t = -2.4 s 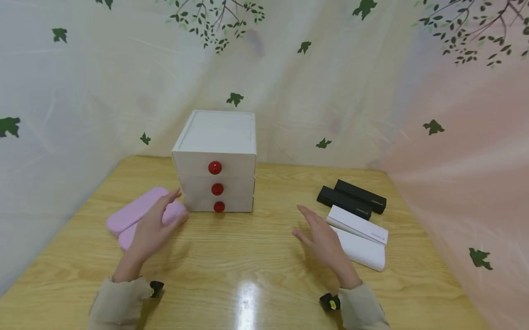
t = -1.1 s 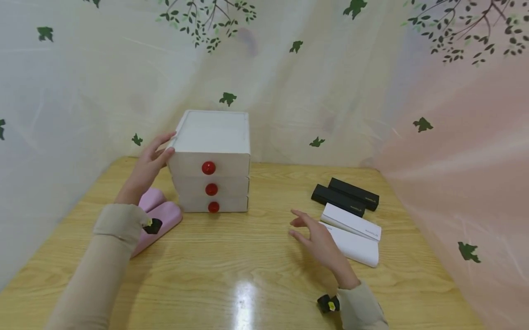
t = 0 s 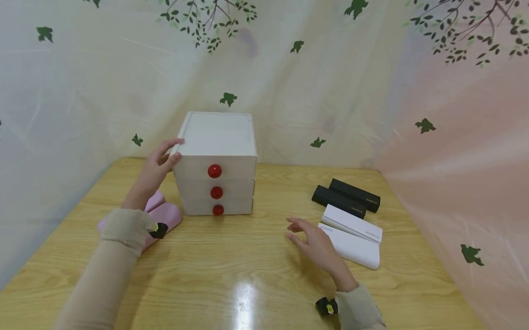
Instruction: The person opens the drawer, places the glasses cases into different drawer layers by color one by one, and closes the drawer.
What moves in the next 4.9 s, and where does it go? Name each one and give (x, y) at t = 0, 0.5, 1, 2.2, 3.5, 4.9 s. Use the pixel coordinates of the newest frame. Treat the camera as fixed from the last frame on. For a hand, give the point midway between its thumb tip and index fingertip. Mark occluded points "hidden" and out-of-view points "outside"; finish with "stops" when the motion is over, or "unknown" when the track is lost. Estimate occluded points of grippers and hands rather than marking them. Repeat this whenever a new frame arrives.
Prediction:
white three-drawer cabinet with red knobs: (216, 164) (225, 167) (238, 171) (257, 178) (262, 172) (262, 171)
white drawer with red knob: (215, 169) (225, 173) (238, 179) (257, 188) (262, 180) (262, 179)
left hand: (185, 145) (194, 150) (207, 156) (226, 164) (231, 154) (227, 156)
right hand: (288, 227) (285, 224) (282, 223) (278, 227) (273, 221) (261, 196)

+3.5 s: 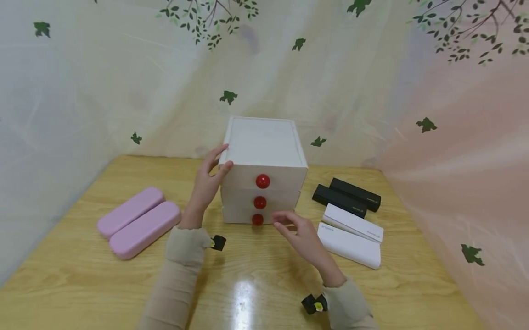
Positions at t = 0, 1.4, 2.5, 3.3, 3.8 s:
right hand: (274, 220) (262, 195) (261, 182) (260, 181) (261, 186)

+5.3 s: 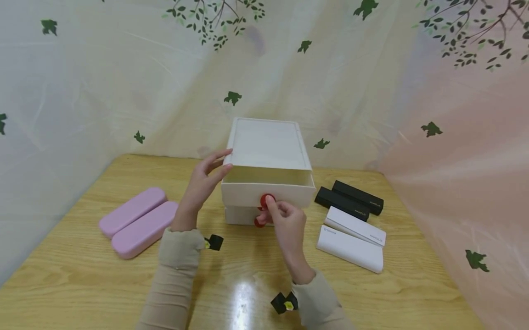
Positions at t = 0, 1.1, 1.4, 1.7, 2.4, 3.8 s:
left hand: (233, 159) (235, 156) (234, 156) (234, 155) (236, 155) (245, 150)
right hand: (266, 203) (266, 203) (266, 203) (265, 204) (266, 213) (272, 214)

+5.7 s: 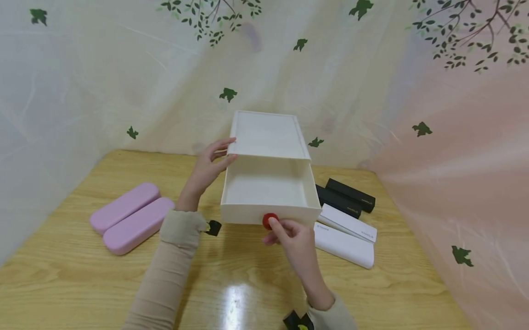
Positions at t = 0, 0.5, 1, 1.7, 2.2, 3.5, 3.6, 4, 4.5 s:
right hand: (269, 224) (280, 227) (292, 231) (311, 241) (325, 241) (339, 245) stops

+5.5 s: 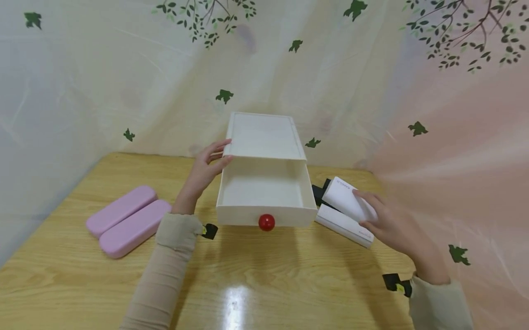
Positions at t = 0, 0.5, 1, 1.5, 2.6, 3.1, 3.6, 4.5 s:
white glasses case: (350, 200) (337, 180) (304, 169) (275, 171) (261, 184) (260, 186) (260, 180) (260, 175)
right hand: (358, 208) (345, 186) (315, 176) (286, 179) (266, 188) (265, 189) (263, 183) (267, 181)

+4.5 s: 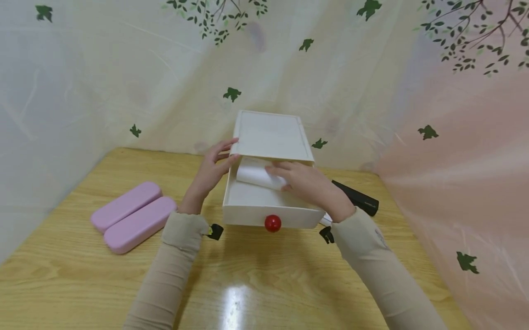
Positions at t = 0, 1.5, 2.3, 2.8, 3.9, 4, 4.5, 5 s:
white glasses case: (326, 220) (326, 220) (326, 220) (326, 220) (326, 220) (326, 220) (350, 232) (349, 231)
right hand: (275, 181) (281, 179) (317, 179) (334, 197) (343, 218) (343, 220) (343, 226) (344, 229)

